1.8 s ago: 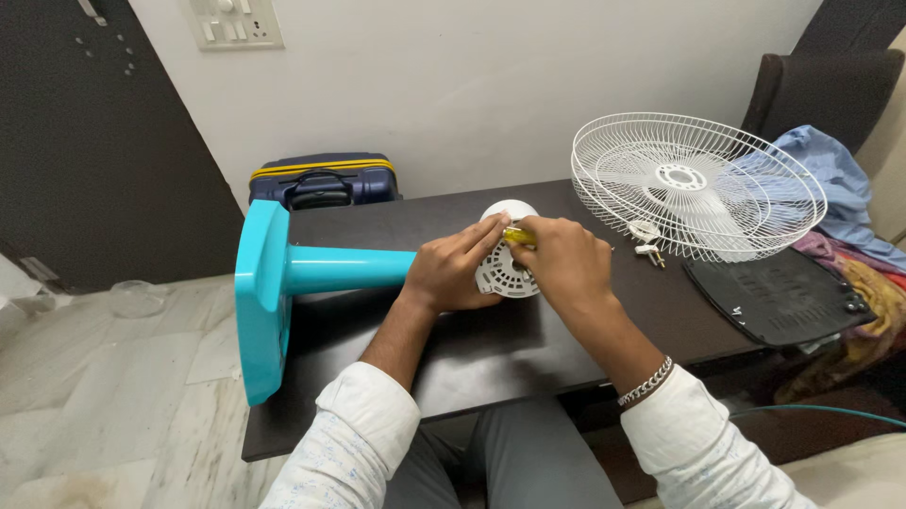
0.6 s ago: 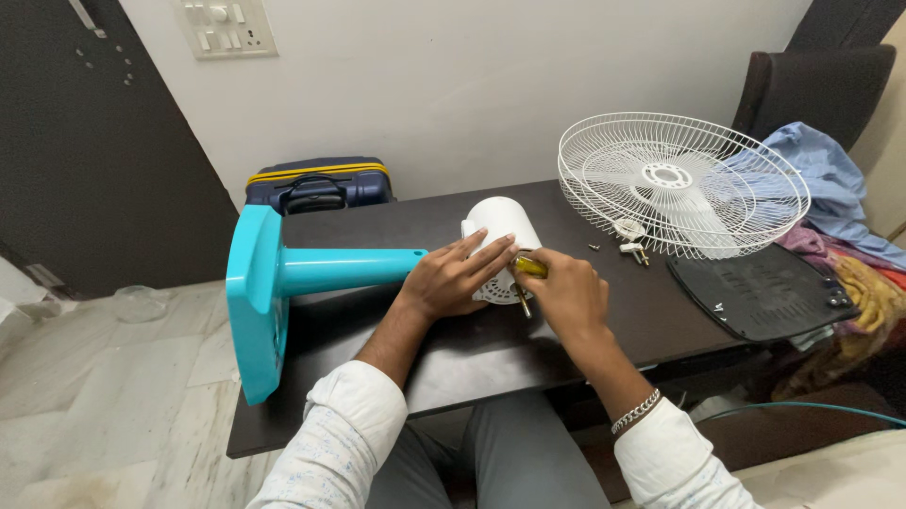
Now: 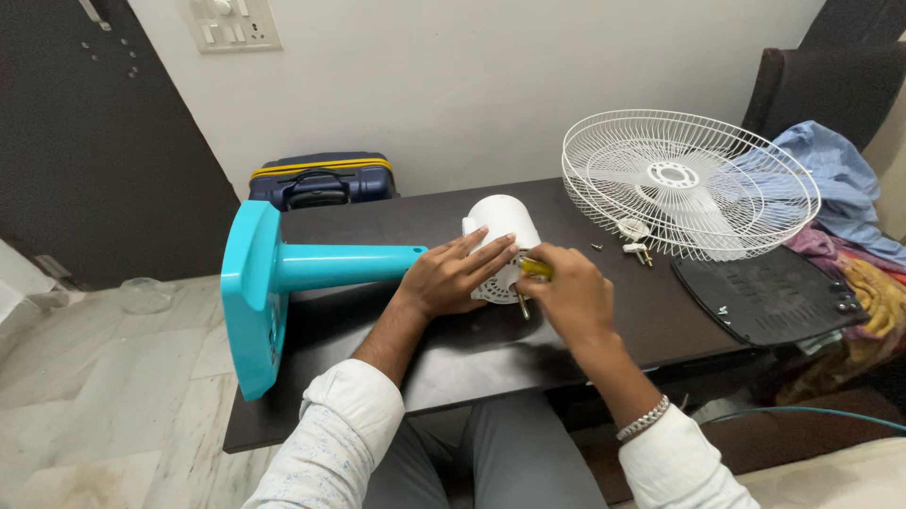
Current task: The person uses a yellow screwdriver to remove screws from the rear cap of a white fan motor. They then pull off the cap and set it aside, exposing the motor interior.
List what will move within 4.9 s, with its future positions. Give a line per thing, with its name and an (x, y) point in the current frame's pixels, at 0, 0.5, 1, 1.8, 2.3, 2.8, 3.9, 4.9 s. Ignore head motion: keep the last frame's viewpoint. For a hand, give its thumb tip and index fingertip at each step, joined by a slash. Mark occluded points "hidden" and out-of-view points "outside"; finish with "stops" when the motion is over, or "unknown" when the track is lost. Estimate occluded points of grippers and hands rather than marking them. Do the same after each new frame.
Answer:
yellow screwdriver: (535, 267) (632, 252) (603, 245) (593, 312) (527, 311) (526, 308) (523, 309) (513, 300)
left hand: (497, 287)/(517, 246) (497, 291)/(517, 247) (492, 289)/(515, 248) (495, 282)/(497, 219) stops
right hand: (519, 281)/(532, 257) (617, 262)/(631, 247) (595, 251)/(607, 239) (572, 299)/(579, 296) (511, 307)/(515, 296) (510, 303)/(511, 292) (508, 302)/(507, 292) (498, 301)/(498, 277)

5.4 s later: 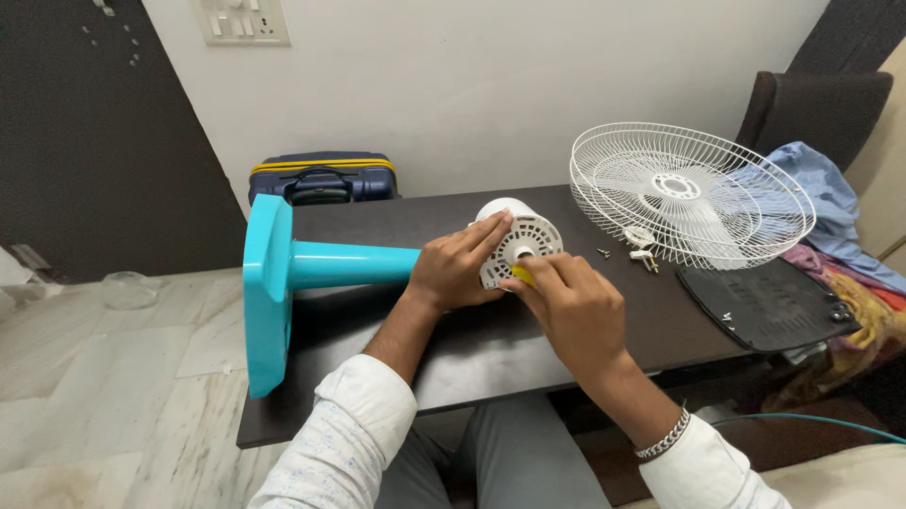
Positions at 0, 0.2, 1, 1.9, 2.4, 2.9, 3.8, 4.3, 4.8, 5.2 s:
right hand: (507, 284)/(529, 265) (513, 283)/(528, 262) (495, 306)/(501, 275) (500, 305)/(500, 285) (506, 298)/(507, 284) (522, 296)/(517, 277) (500, 309)/(501, 291) (501, 320)/(500, 303) (510, 310)/(516, 288) (513, 295)/(505, 281)

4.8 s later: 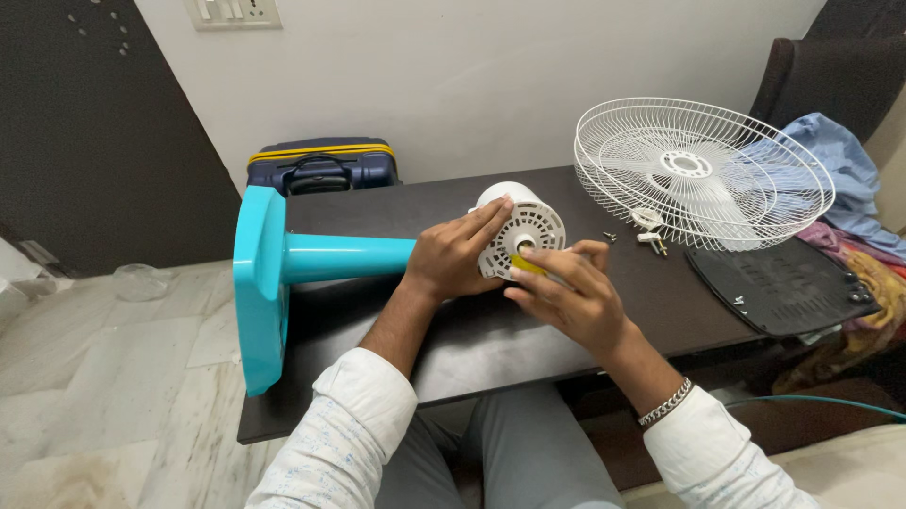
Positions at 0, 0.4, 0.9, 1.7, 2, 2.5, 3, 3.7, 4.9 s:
right hand: (512, 300)/(517, 277) (515, 284)/(505, 270) (518, 288)/(505, 278) (506, 313)/(508, 276) (512, 292)/(507, 272) (512, 283)/(516, 258) (527, 276)/(522, 247) (515, 283)/(513, 266) (509, 288)/(512, 268)

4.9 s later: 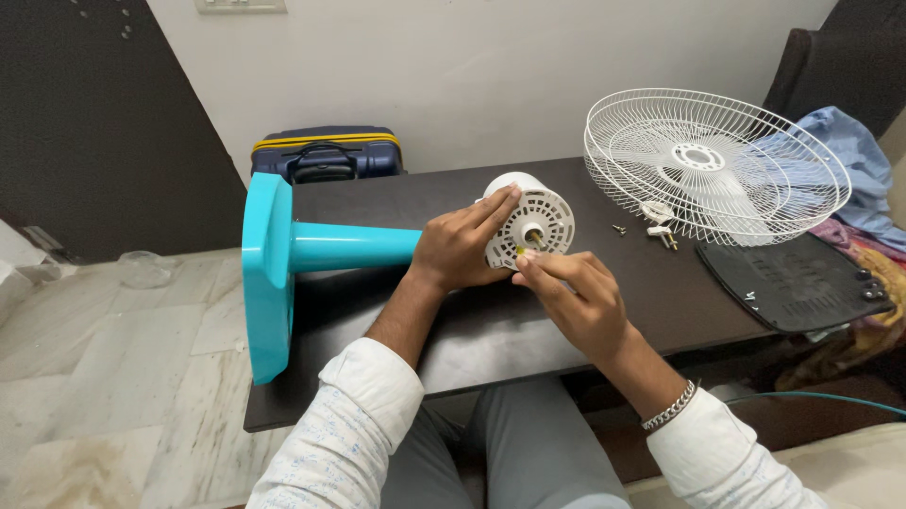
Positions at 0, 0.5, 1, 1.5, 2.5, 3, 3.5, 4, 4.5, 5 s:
right hand: (515, 279)/(520, 258) (513, 277)/(514, 253) (501, 301)/(500, 274) (530, 274)/(520, 250) (514, 278)/(504, 264) (509, 285)/(508, 267) (493, 303)/(494, 282) (525, 283)/(518, 268) (548, 283)/(529, 266) (533, 275)/(530, 253)

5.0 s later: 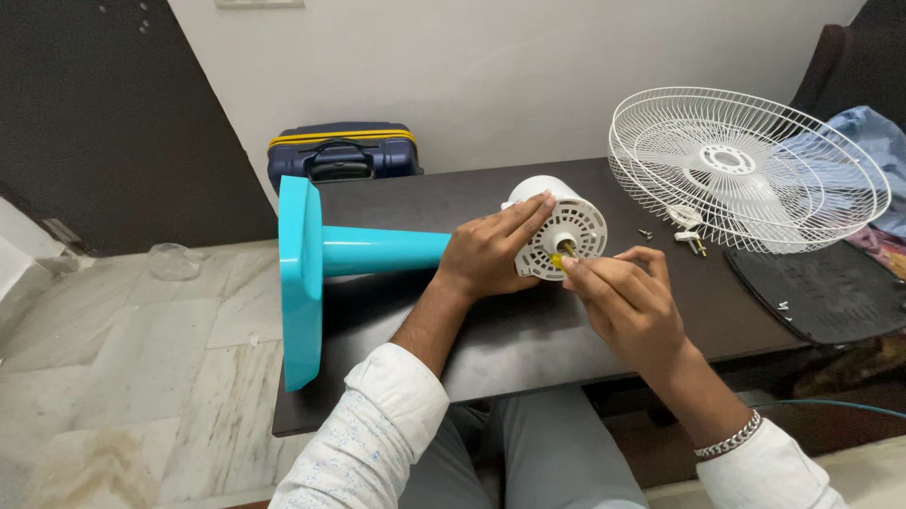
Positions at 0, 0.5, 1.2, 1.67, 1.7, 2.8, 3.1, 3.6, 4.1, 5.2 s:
yellow screwdriver: (559, 262) (557, 264) (572, 277) (560, 258) (562, 261) (567, 277) (600, 298) (578, 276) (581, 274) (607, 260)
left hand: (550, 265)/(554, 198) (546, 264)/(547, 195) (546, 267)/(548, 195) (543, 268)/(549, 196) (543, 269)/(549, 196) (549, 264)/(550, 196) (551, 269)/(555, 197) (551, 267)/(552, 196) (548, 276)/(535, 205) (558, 293)/(538, 183)
right hand: (565, 286)/(564, 263) (559, 302)/(552, 279) (559, 290)/(566, 264) (574, 283)/(566, 257) (578, 281)/(569, 253) (573, 288)/(572, 268) (568, 290)/(578, 276) (561, 263)/(554, 229) (578, 260)/(567, 228) (566, 274)/(589, 207)

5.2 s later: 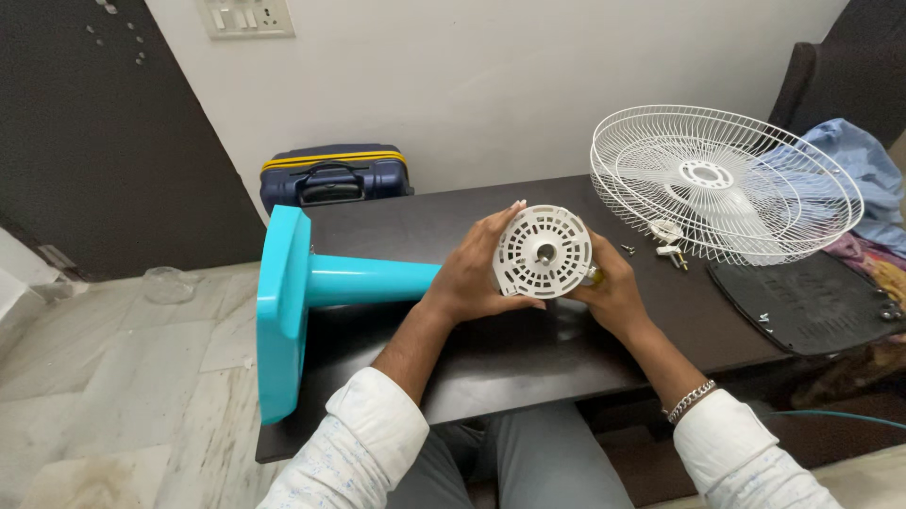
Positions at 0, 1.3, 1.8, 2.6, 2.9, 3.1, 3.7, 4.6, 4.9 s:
yellow screwdriver: (593, 276) (596, 248) (586, 269) (625, 262) (656, 289) (586, 313) (556, 311) (522, 321) (550, 331)
left hand: (544, 310)/(520, 203) (548, 275)/(492, 185) (551, 292)/(515, 205) (548, 295)/(504, 205) (546, 291)/(506, 212) (548, 284)/(509, 212) (549, 289)/(516, 224) (531, 259)/(523, 226) (548, 278)/(513, 229)
right hand: (554, 290)/(573, 224) (553, 284)/(577, 200) (546, 289)/(570, 205) (586, 282)/(591, 232) (655, 271)/(635, 271) (564, 300)/(579, 293) (529, 295)/(545, 287) (494, 300)/(529, 293) (518, 301)/(526, 293)

